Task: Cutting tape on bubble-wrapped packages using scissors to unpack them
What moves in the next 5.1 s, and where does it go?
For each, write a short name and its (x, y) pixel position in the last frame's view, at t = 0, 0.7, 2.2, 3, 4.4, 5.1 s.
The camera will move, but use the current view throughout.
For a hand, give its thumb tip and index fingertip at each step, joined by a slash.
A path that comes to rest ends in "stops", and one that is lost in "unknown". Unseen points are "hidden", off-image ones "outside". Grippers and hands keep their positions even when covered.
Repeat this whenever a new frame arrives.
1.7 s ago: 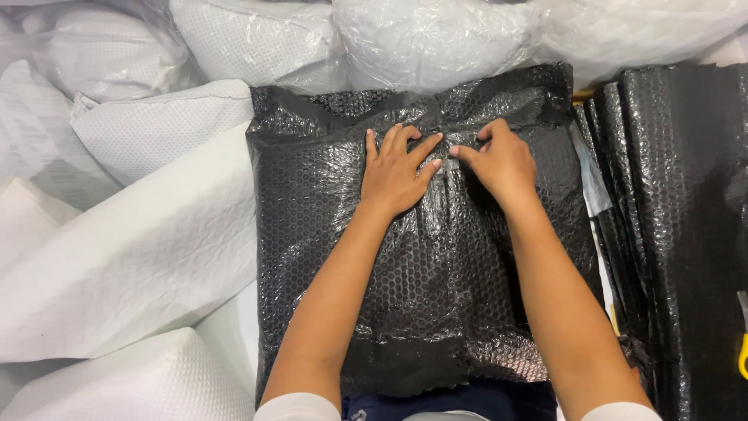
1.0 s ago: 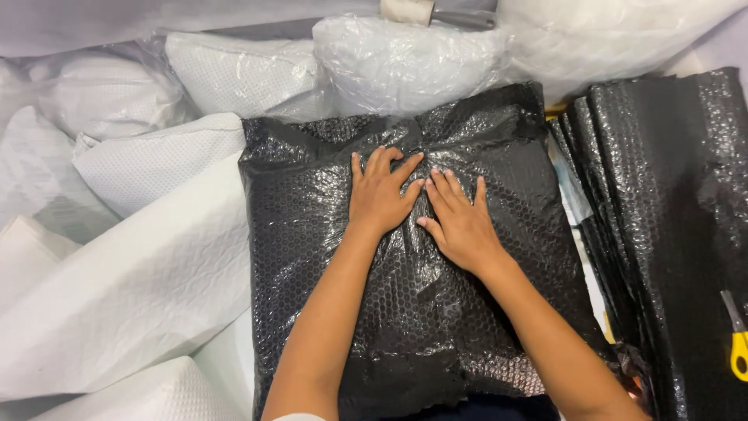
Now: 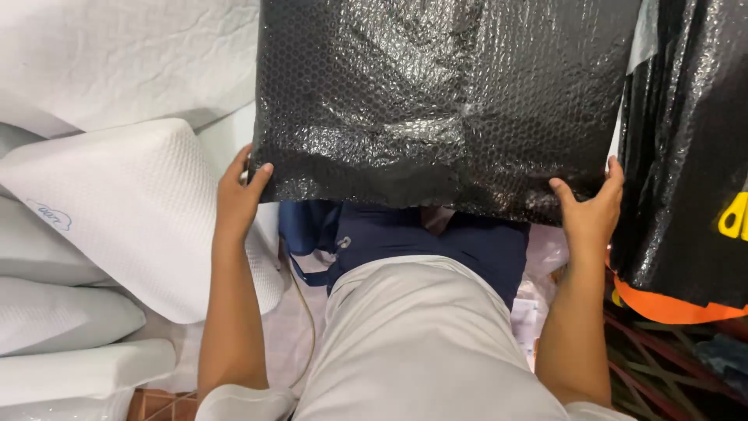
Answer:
black bubble-wrapped package: (444, 64) (445, 55) (443, 65) (444, 59) (417, 32) (417, 32)
yellow-handled scissors: (737, 210) (737, 210) (737, 210) (737, 210) outside outside
left hand: (268, 166)/(257, 144) (267, 162)/(257, 165) (393, 217)/(416, 195) (405, 185)/(410, 181) outside outside
right hand: (556, 183)/(614, 160) (566, 196)/(601, 190) (456, 221)/(450, 197) (468, 185)/(467, 182) outside outside

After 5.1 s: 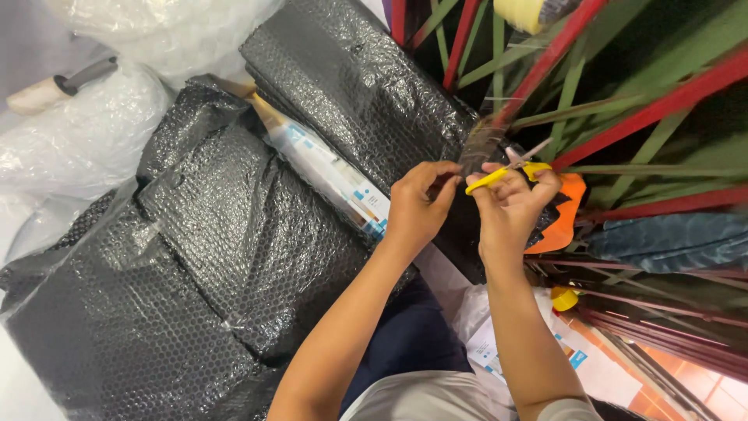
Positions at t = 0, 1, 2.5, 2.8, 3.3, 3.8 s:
yellow-handled scissors: (512, 167) (491, 222) (475, 258) (460, 272) (446, 259) (441, 258)
left hand: (456, 178)/(459, 168) (452, 222)/(450, 214) (413, 238)/(415, 237) (401, 238)/(402, 234) stops
right hand: (472, 176)/(533, 166) (462, 224)/(506, 212) (448, 265)/(484, 248) (470, 295)/(474, 277) (461, 279)/(466, 263) (454, 276)/(460, 264)

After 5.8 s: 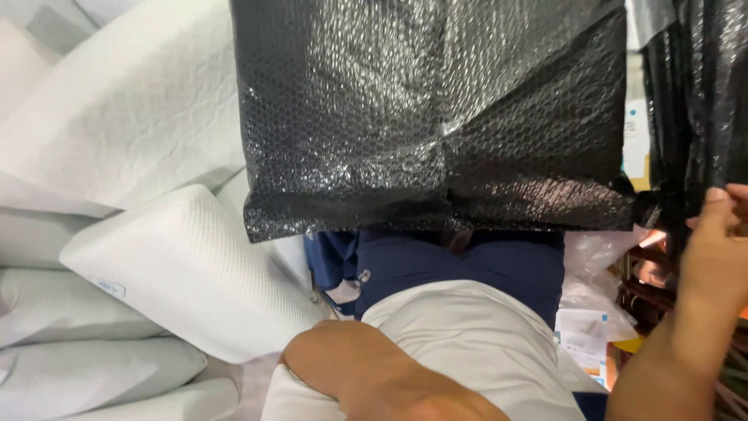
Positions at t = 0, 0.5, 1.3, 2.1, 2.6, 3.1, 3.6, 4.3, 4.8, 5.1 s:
black bubble-wrapped package: (435, 88) (435, 88) (435, 88) (428, 91) (428, 81) (427, 88) (425, 90) (417, 86) stops
small piece of clear tape: hidden (417, 217) (455, 267) (440, 230) (431, 214) (423, 215) (430, 206) (430, 190) stops
left hand: outside/(460, 404) (409, 225)/(404, 187) (385, 242)/(416, 222) (416, 227)/(414, 222) (415, 222)/(414, 216) (415, 219)/(414, 216) (413, 213)/(413, 206) (412, 207)/(414, 200) (417, 200)/(413, 195) (417, 194)/(413, 188)
right hand: (720, 189)/(712, 199) (479, 237)/(487, 219) (461, 265)/(461, 272) (448, 240)/(449, 239) (443, 222)/(433, 223) (440, 220)/(433, 222) (440, 219)/(440, 219) (440, 200)/(444, 201) (437, 194)/(446, 190) (437, 197)/(445, 194)

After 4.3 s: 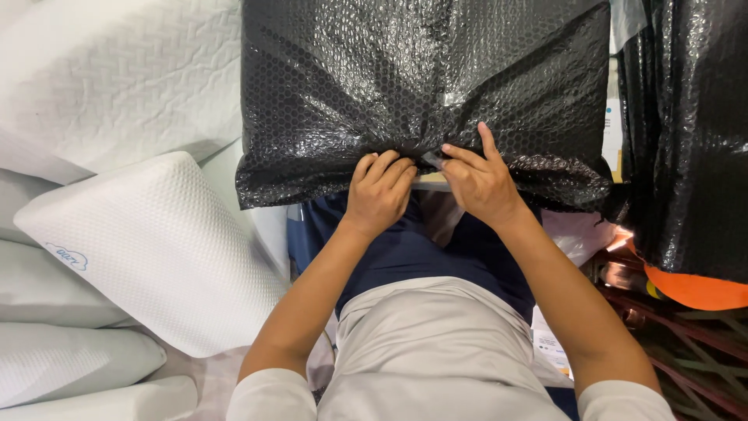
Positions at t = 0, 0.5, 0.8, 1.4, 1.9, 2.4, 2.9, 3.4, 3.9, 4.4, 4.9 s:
black bubble-wrapped package: (425, 61) (424, 63) (422, 61) (419, 61) (420, 58) (419, 55) (421, 50) (420, 51) (418, 53) (417, 50) (415, 43)
small piece of clear tape: (432, 159) (434, 155) (434, 157) (441, 162) (445, 167) (453, 160) (462, 147) (468, 141) (451, 167) (441, 165) (440, 154)
left hand: (414, 174)/(416, 169) (420, 166)/(416, 163) (420, 161)/(415, 158) (421, 166)/(428, 155) (426, 168)/(429, 160) (433, 166)/(427, 161) (433, 160)/(428, 162) (432, 151)/(426, 156) (430, 149)/(426, 155) stops
right hand: (441, 169)/(445, 170) (438, 165)/(447, 159) (437, 168)/(447, 163) (439, 168)/(453, 168) (444, 180)/(458, 178) (452, 164)/(466, 160) (454, 158)/(476, 153) (453, 156)/(480, 152) (458, 176)/(466, 182) (451, 162)/(455, 169) (450, 149)/(455, 161)

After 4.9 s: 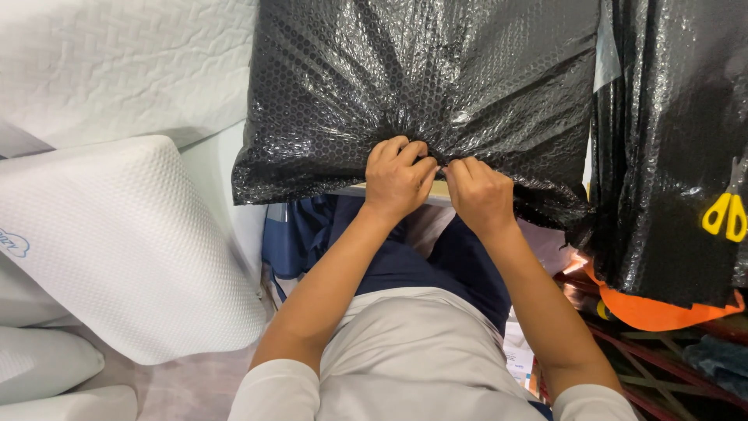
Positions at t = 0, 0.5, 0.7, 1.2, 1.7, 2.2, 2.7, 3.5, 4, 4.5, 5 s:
yellow-handled scissors: (730, 202) (730, 202) (730, 202) (730, 202) (730, 202) (730, 202) (730, 202) (730, 202) (728, 199) (715, 222) outside
small piece of clear tape: (443, 167) (450, 161) (462, 152) hidden hidden hidden hidden hidden hidden hidden hidden
left hand: (432, 161)/(429, 167) (432, 160)/(429, 165) (433, 161)/(430, 166) (441, 163)/(438, 166) (438, 171)/(435, 169) (511, 218)/(519, 202) (520, 207)/(510, 201) (533, 211)/(526, 199) (653, 189)/(668, 169) outside (745, 202)/outside
right hand: (453, 164)/(456, 176) (449, 164)/(460, 164) (452, 164)/(479, 152) (451, 172)/(474, 159) (560, 215)/(590, 213) (568, 244)/(581, 220) (571, 211)/(578, 204) (581, 207)/(594, 193) (733, 221)/outside (718, 238)/(741, 240) (729, 219)/outside

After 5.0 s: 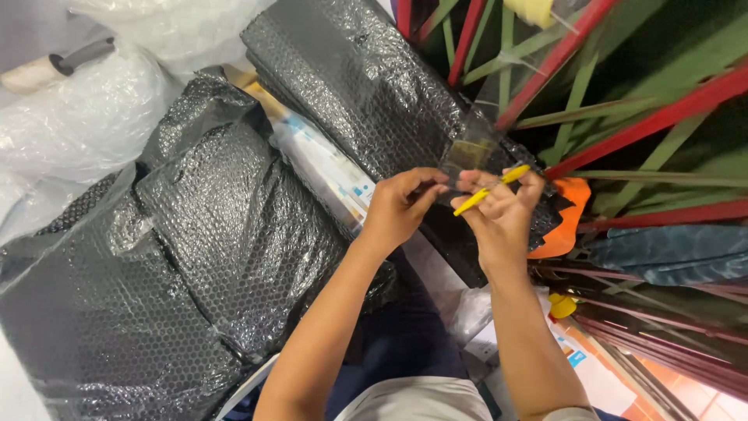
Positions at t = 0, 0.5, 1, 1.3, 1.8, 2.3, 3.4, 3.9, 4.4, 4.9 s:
yellow-handled scissors: (492, 187) (477, 196) (467, 251) (430, 263) (431, 250) (419, 240) (468, 173) (475, 160) stops
roll of clear packing tape: (540, 9) (541, 6) (543, 3) (545, 1) outside outside (556, 11) hidden hidden hidden
small piece of clear tape: hidden hidden hidden hidden hidden (370, 221) (329, 265) (321, 288) (342, 327) (396, 294)
left hand: (444, 187)/(445, 178) (420, 231)/(417, 214) (381, 226)/(383, 223) (367, 224)/(370, 222) (363, 219)/(365, 216) (363, 218)/(367, 214) (323, 259)/(324, 257) (315, 285)/(313, 282) (337, 317)/(340, 310) (335, 295)/(338, 275)
right hand: (456, 198)/(509, 173) (442, 209)/(486, 197) (435, 268)/(457, 246) (430, 291)/(435, 272) (433, 279)/(435, 265) (421, 269)/(422, 257) (472, 198)/(491, 189) (363, 270)/(351, 252) (347, 324)/(343, 331) (396, 301)/(402, 303)

